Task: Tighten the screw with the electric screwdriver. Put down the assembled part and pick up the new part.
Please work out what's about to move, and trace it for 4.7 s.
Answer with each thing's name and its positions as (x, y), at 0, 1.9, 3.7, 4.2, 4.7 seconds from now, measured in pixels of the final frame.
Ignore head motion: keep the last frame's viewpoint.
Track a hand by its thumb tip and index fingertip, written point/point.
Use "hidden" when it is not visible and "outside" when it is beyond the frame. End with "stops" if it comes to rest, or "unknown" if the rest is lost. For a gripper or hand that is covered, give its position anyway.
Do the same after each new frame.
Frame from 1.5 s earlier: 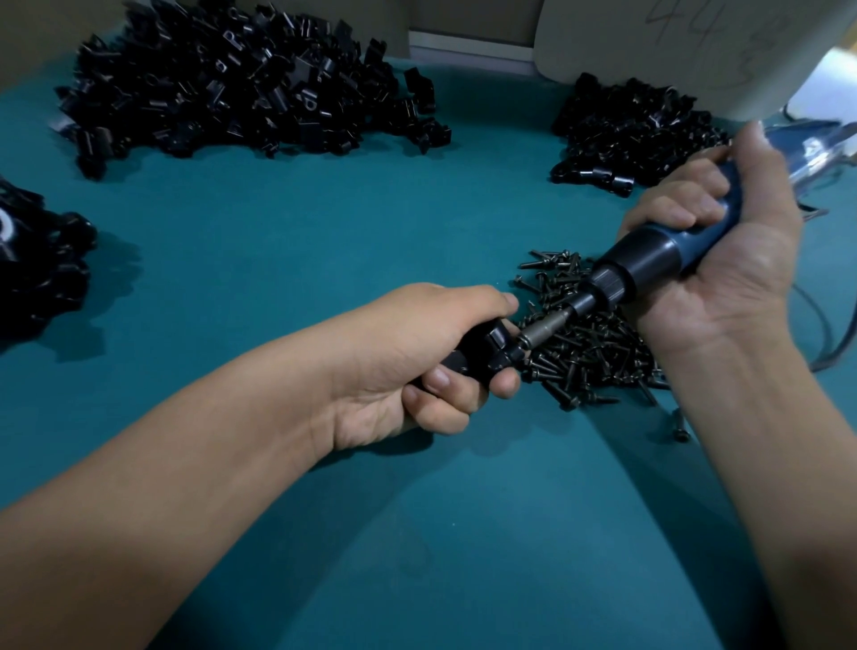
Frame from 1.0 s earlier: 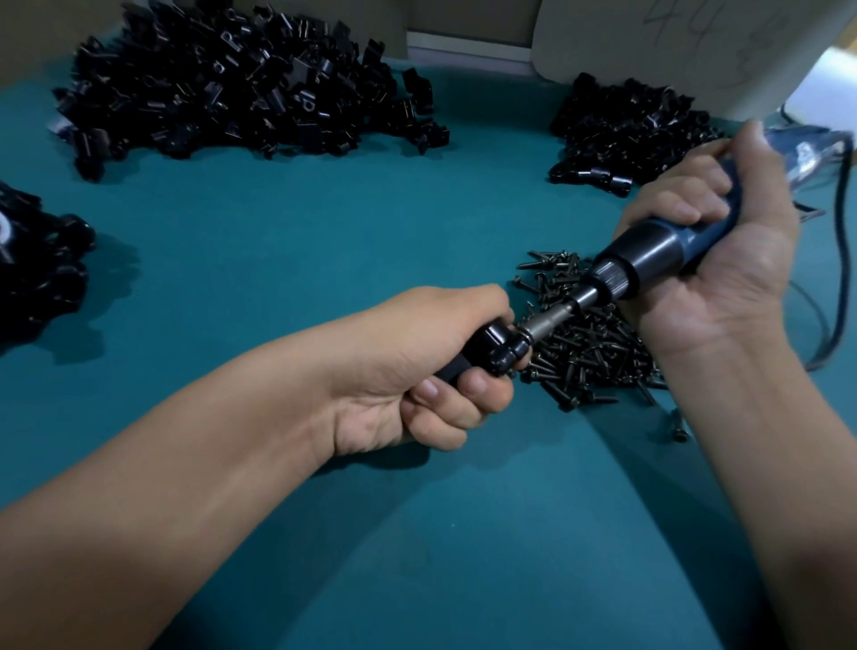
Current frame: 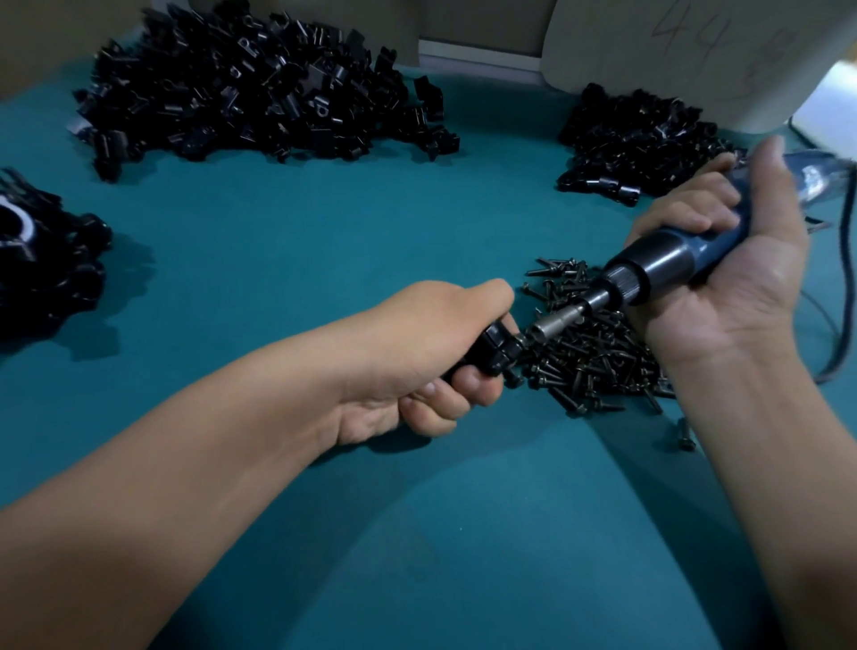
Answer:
assembled black plastic clamp: (490, 350) (439, 365) hidden hidden hidden
left hand: (507, 324)/(501, 347) (487, 324)/(473, 331) outside unknown

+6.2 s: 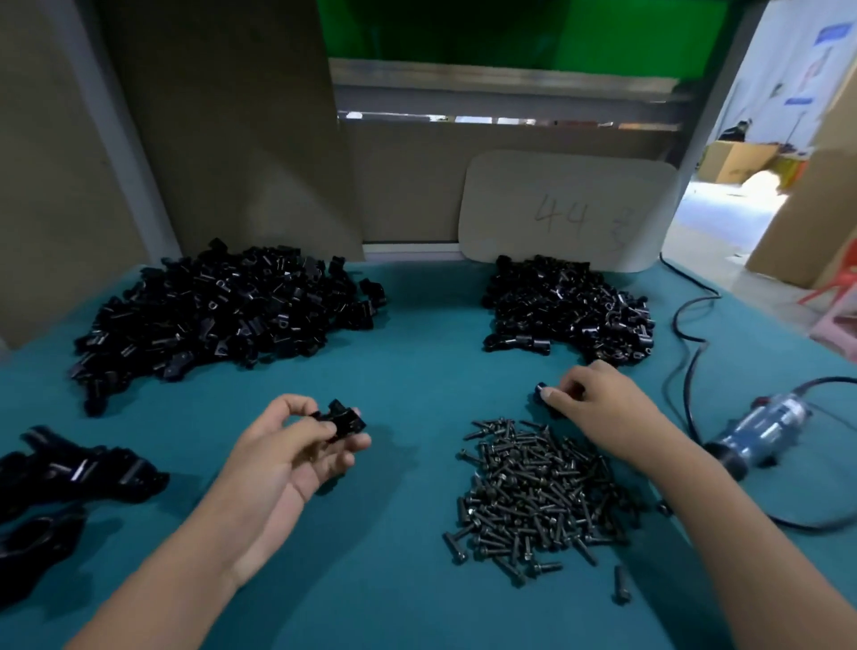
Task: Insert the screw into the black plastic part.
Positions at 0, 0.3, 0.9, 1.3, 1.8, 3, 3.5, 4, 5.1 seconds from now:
black plastic clamp body: (340, 422) (346, 435) (394, 444) (392, 445) (373, 427) (380, 436) (383, 435) (377, 438) (383, 445)
small black plastic clamp cap: (548, 397) (557, 400) (437, 430) (436, 428) (409, 411) (422, 417) (428, 416) stops
left hand: (327, 432)/(310, 422) (347, 420)/(335, 419) (411, 461)/(399, 427) (410, 464)/(404, 428) (394, 449)/(377, 415) (408, 459)/(387, 419) (403, 465)/(392, 425) (407, 459)/(389, 422) (418, 470)/(395, 430)
right hand: (544, 387)/(560, 404) (540, 407)/(554, 397) (422, 461)/(418, 423) (418, 464)/(418, 424) (469, 456)/(463, 442) (431, 442)/(432, 420) (425, 441)/(423, 418) (419, 430)/(422, 439) (420, 446)/(430, 446)

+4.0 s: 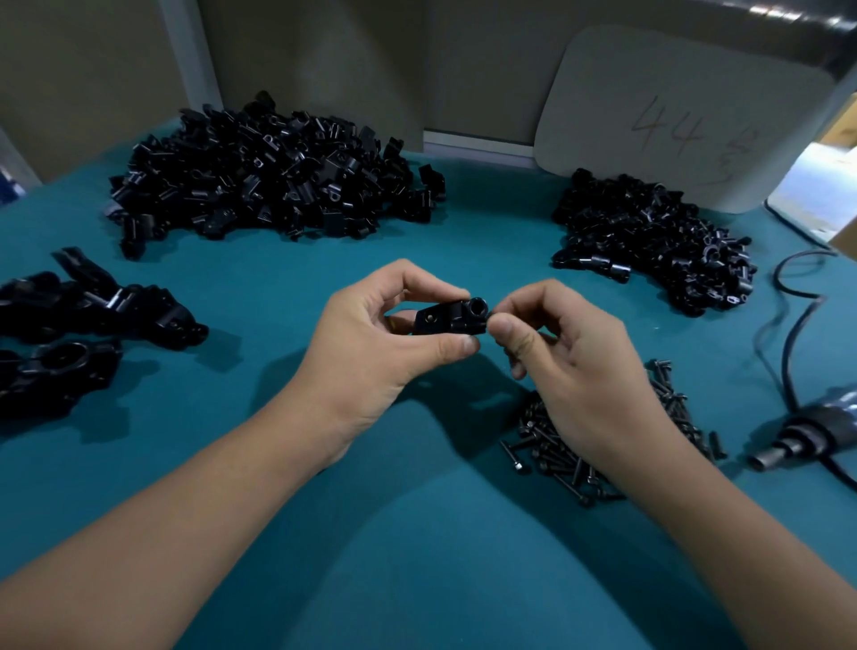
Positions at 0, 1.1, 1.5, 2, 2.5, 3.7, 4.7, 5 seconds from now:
black plastic clamp body: (446, 319) (452, 327) (450, 324) (447, 325) (433, 306) (424, 343) (442, 369) (429, 368)
small black plastic clamp cap: (479, 319) (486, 326) (480, 328) (481, 325) (461, 304) (457, 314) (477, 343) (462, 342)
dark metal screw: (490, 319) (499, 331) (493, 329) hidden hidden (438, 292) (456, 319) (443, 319)
dark metal screw: hidden hidden hidden hidden hidden (496, 321) (494, 339) (479, 343)
left hand: (477, 349)/(463, 302) (488, 362)/(471, 312) (483, 355)/(459, 311) (484, 350)/(469, 304) (469, 338)/(443, 295) (445, 314)/(460, 335) (464, 362)/(486, 361) (449, 360)/(470, 355)
right hand: (494, 319)/(495, 330) (491, 338)/(502, 340) (496, 344)/(496, 321) (492, 323)/(497, 341) (577, 292)/(563, 308) (504, 333)/(515, 319) (500, 342)/(504, 314) (502, 347)/(477, 319)

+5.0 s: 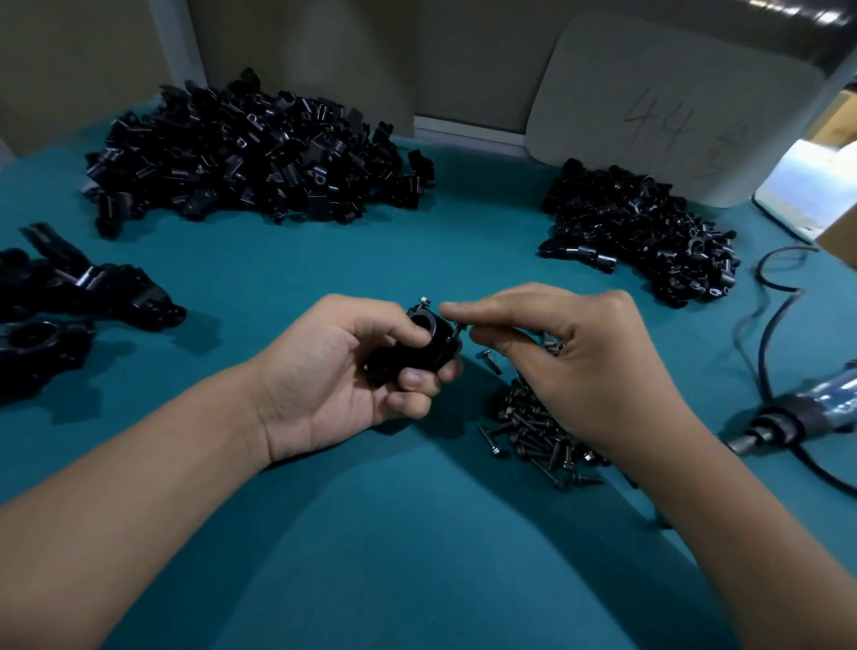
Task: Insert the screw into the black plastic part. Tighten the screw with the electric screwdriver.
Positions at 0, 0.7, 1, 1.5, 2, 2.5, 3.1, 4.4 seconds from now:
blue electric screwdriver: (811, 409) (811, 409) (811, 409) (811, 409) (829, 406) (806, 307) (670, 298) (652, 313)
black plastic clamp body: (408, 352) (422, 343) (422, 348) (430, 345) (442, 331) (414, 321) (423, 354) (415, 391)
small black plastic clamp cap: (442, 327) (448, 325) (455, 324) (459, 336) (468, 328) (436, 303) (449, 327) (445, 390)
dark metal screw: (423, 303) (435, 299) (437, 300) (442, 308) (432, 296) (423, 285) (440, 312) hidden
dark metal screw: (459, 328) (466, 334) (474, 332) (479, 330) (484, 328) (456, 309) hidden (460, 400)
left hand: (428, 344)/(450, 340) (446, 353)/(467, 304) (450, 350)/(474, 328) (457, 372)/(476, 314) (463, 358)/(470, 317) (441, 334)/(447, 331) (475, 351)/(445, 363) (464, 367)/(459, 381)
right hand: (482, 333)/(457, 304) (469, 318)/(487, 346) (484, 322)/(476, 341) (472, 307)/(495, 377) (788, 376)/outside (835, 234)/(840, 260) (703, 218)/(688, 244) (701, 221)/(675, 250)

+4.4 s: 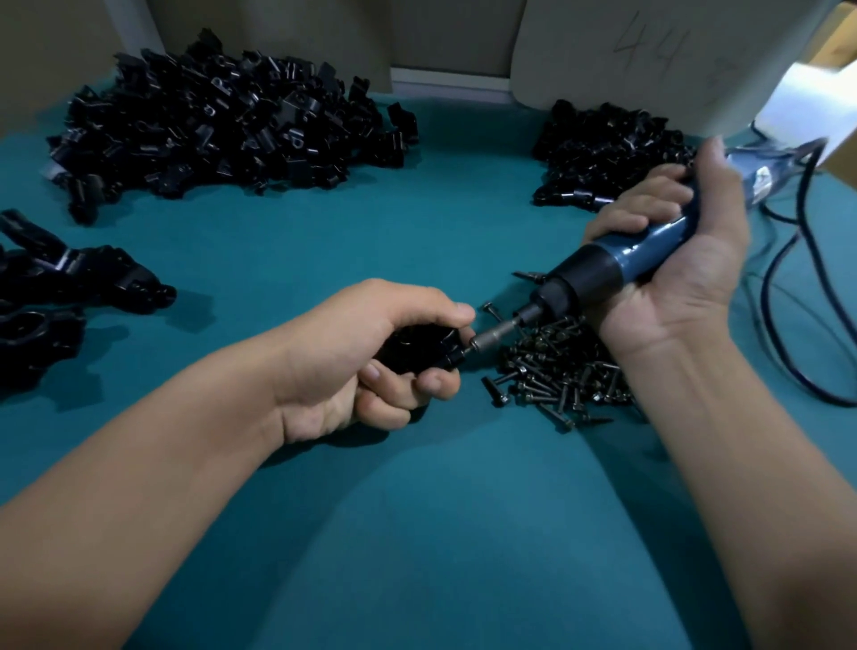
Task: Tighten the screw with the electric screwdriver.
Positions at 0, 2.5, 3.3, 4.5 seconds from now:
black plastic clamp body: (418, 348) hidden hidden (436, 298)
small black plastic clamp cap: (449, 344) hidden hidden (455, 295)

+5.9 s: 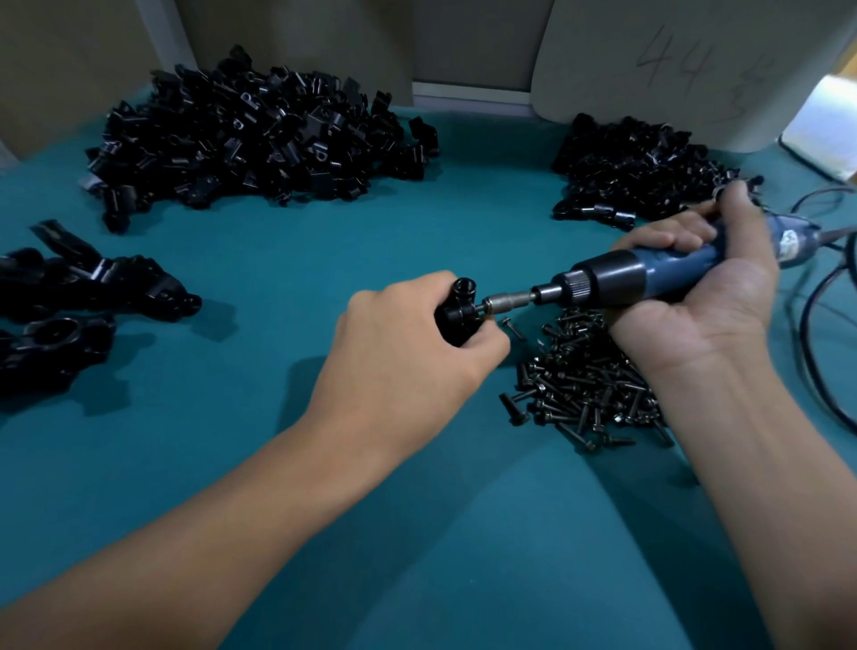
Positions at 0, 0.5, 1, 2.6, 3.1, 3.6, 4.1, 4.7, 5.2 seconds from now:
blue electric screwdriver: (674, 265) (666, 272) (665, 274) (695, 250) (694, 244) hidden hidden hidden hidden
left hand: (489, 321)/(437, 339) (484, 317)/(438, 329) (483, 319)/(437, 332) (509, 329)/(449, 350) (507, 325)/(455, 343) unknown
right hand: (721, 175)/(709, 212) (702, 186)/(677, 225) (693, 190)/(675, 227) (769, 142)/(740, 189) (778, 134)/(747, 183) unknown

